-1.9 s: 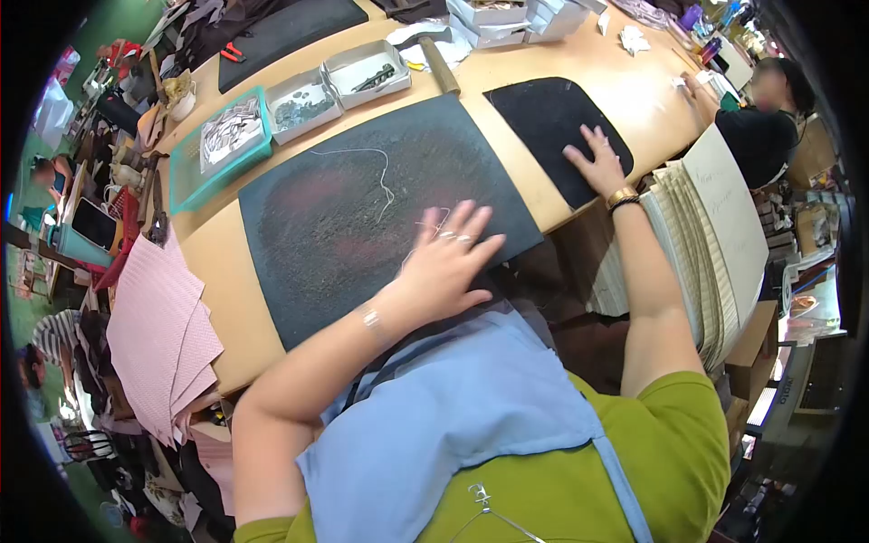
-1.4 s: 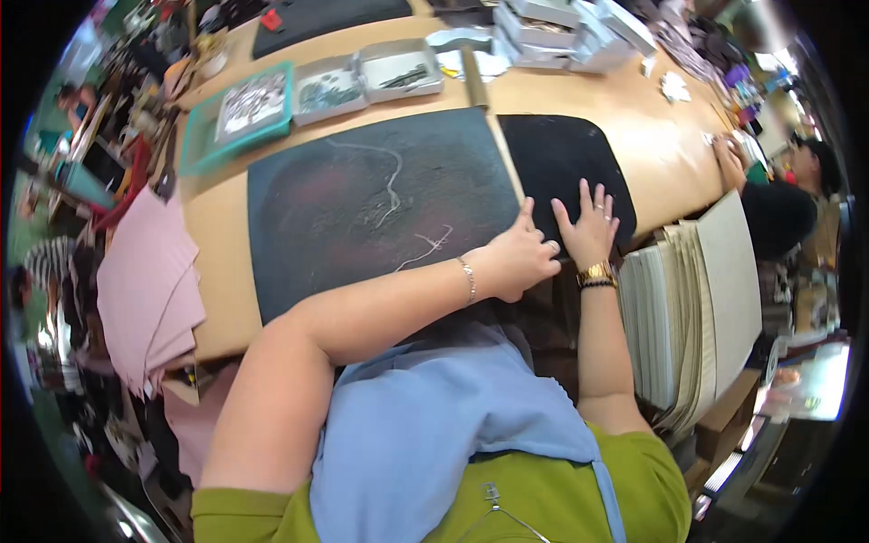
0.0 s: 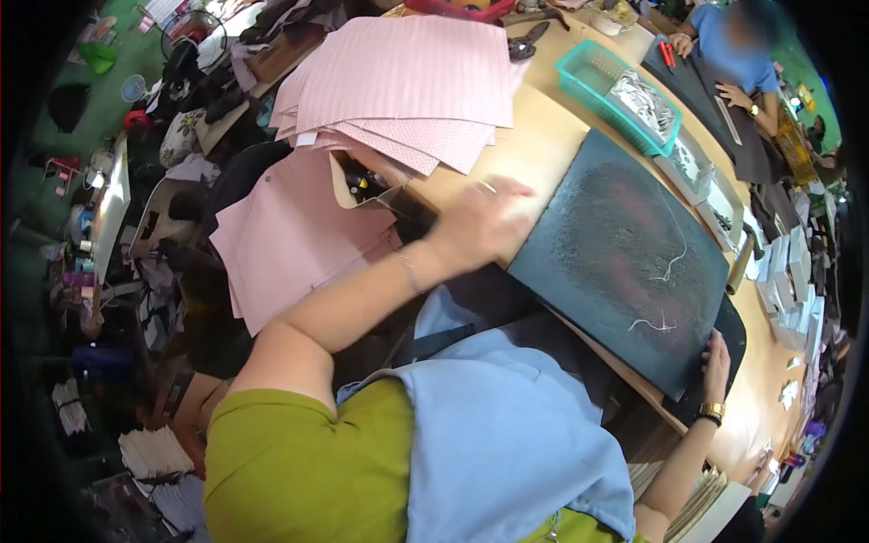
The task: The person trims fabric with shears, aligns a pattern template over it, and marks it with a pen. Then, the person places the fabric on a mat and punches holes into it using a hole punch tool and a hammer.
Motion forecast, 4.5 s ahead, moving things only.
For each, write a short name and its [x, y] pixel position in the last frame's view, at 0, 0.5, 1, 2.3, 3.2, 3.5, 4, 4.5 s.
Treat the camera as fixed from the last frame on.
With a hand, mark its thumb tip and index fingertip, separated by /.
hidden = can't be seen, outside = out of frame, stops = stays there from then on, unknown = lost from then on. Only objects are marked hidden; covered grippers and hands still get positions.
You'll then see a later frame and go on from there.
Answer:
left hand: [525, 221]/[526, 196] [379, 176]/[371, 179] [363, 176]/[357, 169] [363, 177]/[352, 171] [346, 175]/[330, 158] [345, 171]/[308, 148] [344, 169]/[327, 155] [352, 112]/[338, 101]
right hand: [716, 335]/[711, 332] [722, 346]/[717, 339] [718, 345]/[715, 340] [713, 344]/[713, 339] [712, 344]/[713, 340] [712, 343]/[714, 339] [711, 344]/[713, 341] [723, 354]/[724, 348]

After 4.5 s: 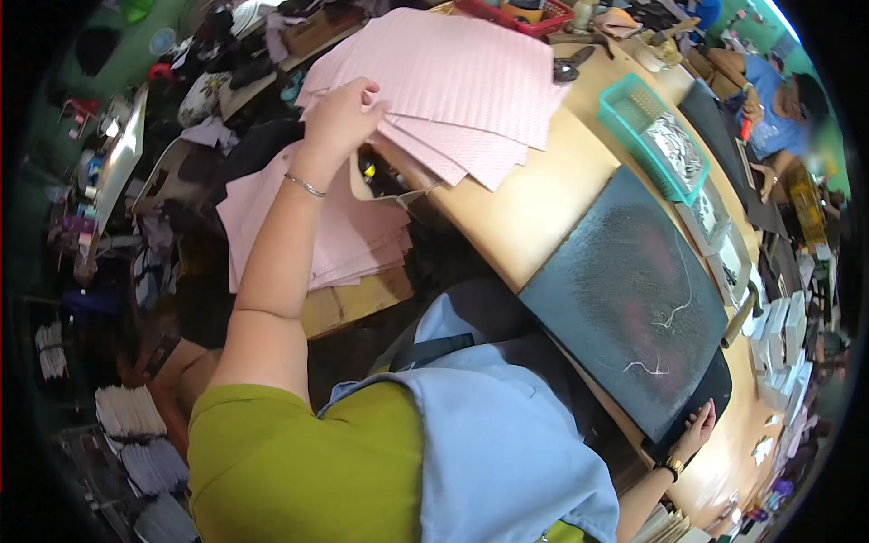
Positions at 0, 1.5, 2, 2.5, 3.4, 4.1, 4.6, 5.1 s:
large dark cutting board: [630, 299] [651, 333] [694, 376] stops
wooden-handled hammer: [741, 315] [741, 315] [741, 315] [741, 315] [746, 309] [703, 427] [716, 438] [712, 428]
metal hole punch: hidden [734, 278] [734, 278] [734, 278] [734, 278] [723, 268] [734, 218] [698, 231]
pink textured fabric sheet: [448, 79] [603, 255] [599, 252] [598, 247] [615, 310] [613, 319] stops
left hand: [388, 107]/[374, 93] [551, 345]/[583, 293] [562, 348]/[591, 301] [568, 345]/[594, 300] [559, 382]/[586, 350] [727, 265]/[729, 264] [739, 235]/[738, 230] [702, 239]/[706, 226]
right hand: [707, 404]/[709, 398] [670, 417]/[678, 416] [673, 404]/[689, 399] [663, 338]/[672, 334] [730, 319]/[736, 324] [682, 445]/[686, 444] [694, 449]/[694, 443] [692, 442]/[689, 442]

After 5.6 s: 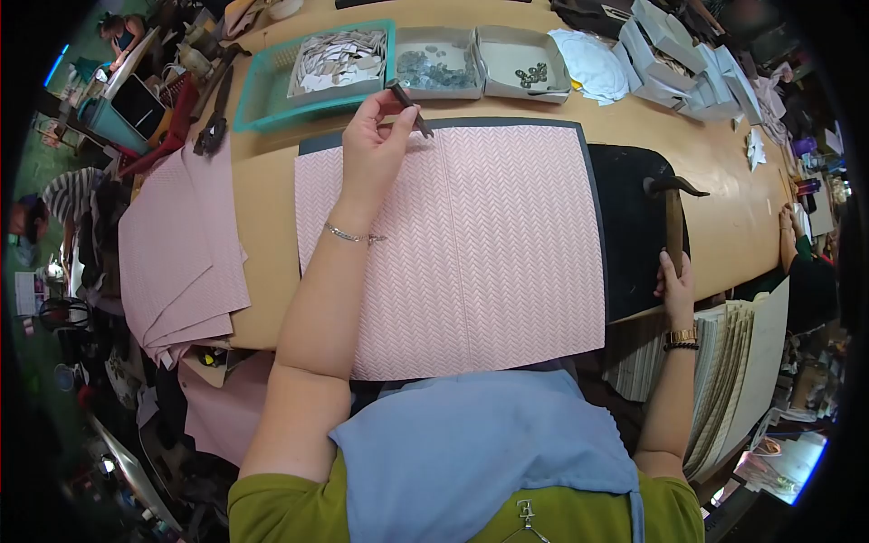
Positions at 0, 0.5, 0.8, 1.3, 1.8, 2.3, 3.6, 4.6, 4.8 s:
wooden-handled hammer: [675, 221] [672, 219] [672, 217] [672, 217] [672, 218] [672, 218] [497, 95] [657, 232] [657, 232]
metal hole punch: [411, 110] [382, 101] [420, 135] [409, 101] [431, 120] [435, 122] [441, 118] [332, 93] [237, 146]
left hand: [411, 110]/[407, 93] [386, 109]/[388, 102] [426, 141]/[416, 130] [416, 112]/[417, 103] [434, 118]/[429, 107] [441, 125]/[431, 109] [448, 135]/[441, 125] [343, 89]/[352, 94] [253, 135]/[253, 136]
right hand: [663, 252]/[662, 255] [662, 252]/[661, 251] [663, 252]/[662, 250] [663, 251]/[662, 249] [662, 251]/[661, 248] [663, 251]/[661, 249] [536, 164]/[541, 134] [579, 275]/[602, 238] [570, 268]/[588, 232]

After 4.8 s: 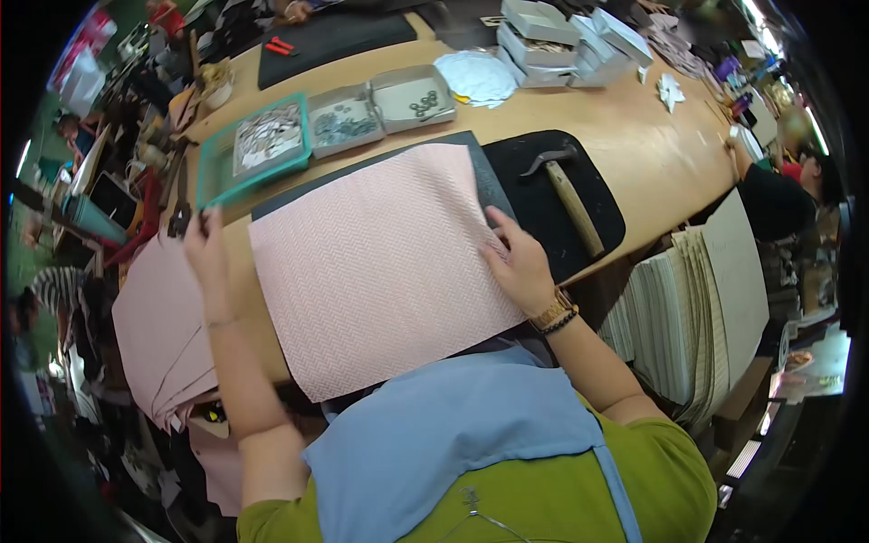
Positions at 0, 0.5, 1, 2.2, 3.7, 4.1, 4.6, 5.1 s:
wooden-handled hammer: [570, 197] [570, 197] [570, 197] [570, 197] [467, 201] stops
metal hole punch: [202, 221] [189, 312] [188, 311] [377, 273] [303, 189] [308, 164] [324, 175] [333, 177]
pink textured fabric sheet: [387, 271] [630, 142] [625, 146] [623, 154] stops
pink textured fabric sheet: [160, 315] [165, 316] [164, 323] [313, 276] [390, 273] stops
left hand: [213, 210]/[214, 212] [208, 305]/[184, 317] [208, 304]/[184, 312] [394, 277]/[397, 259] [309, 197]/[304, 192] [316, 171]/[316, 163] [331, 182]/[324, 169] [342, 185]/[333, 177]
right hand: [482, 249]/[488, 215] [678, 123]/[687, 111] [612, 166]/[620, 168] [444, 166]/[443, 136] [479, 233]/[480, 223] stops

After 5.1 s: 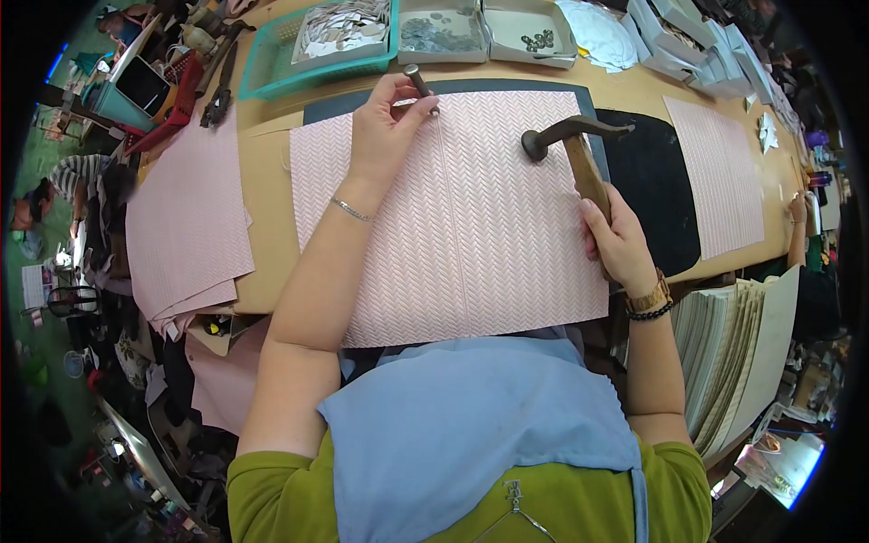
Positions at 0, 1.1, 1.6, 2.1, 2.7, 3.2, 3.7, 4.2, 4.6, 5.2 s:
wooden-handled hammer: [584, 166] [516, 49] outside [601, 159] [771, 144] [692, 188] [670, 188] stops
metal hole punch: [422, 88] [435, 89] [435, 86] [367, 78] [211, 205] [221, 202] [225, 195] [507, 176] [579, 208] [390, 75]
pink textured fabric sheet: [455, 214] [455, 214] [455, 214] [459, 215] [637, 171] [718, 175] stops
pink textured fabric sheet: [189, 220] [189, 220] [189, 220] [189, 220] [189, 220] [178, 224] [179, 228] [388, 210] [449, 214] [452, 214]
left hand: [431, 101]/[421, 89] [440, 108]/[433, 92] [440, 108]/[432, 94] [386, 78]/[380, 80] [238, 197]/[218, 209] [232, 203]/[220, 206] [232, 202]/[226, 206] [515, 194]/[524, 190] [584, 213]/[580, 218] [394, 74]/[386, 60]
right hand: [584, 203]/[581, 200] [533, 118]/[537, 87] [572, 8]/outside [579, 201]/[611, 180] [767, 168]/[776, 157] [678, 213]/[685, 212] [655, 217]/[663, 210] stops

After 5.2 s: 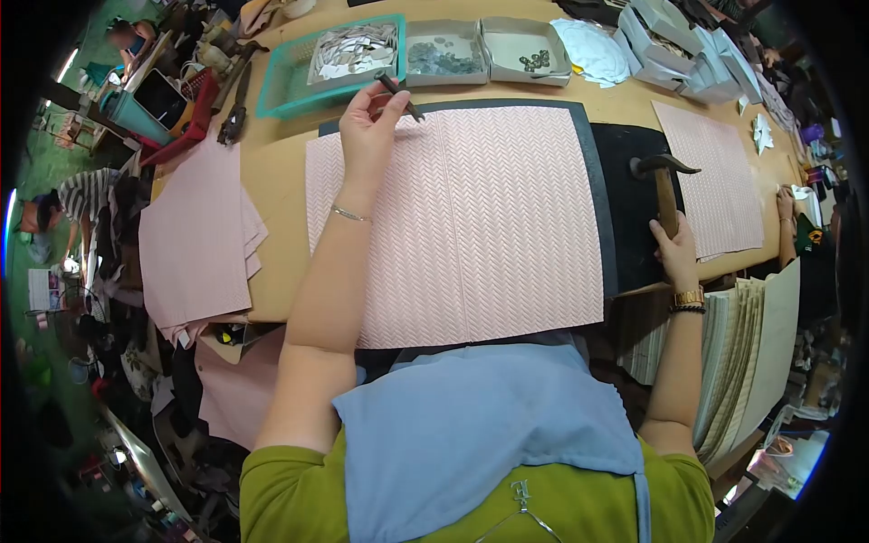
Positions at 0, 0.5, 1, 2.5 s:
metal hole punch: [399, 96] [414, 101] [402, 115] [407, 117]
left hand: [403, 95]/[396, 82] [419, 101]/[414, 91] [408, 121]/[402, 111] [415, 121]/[410, 113]

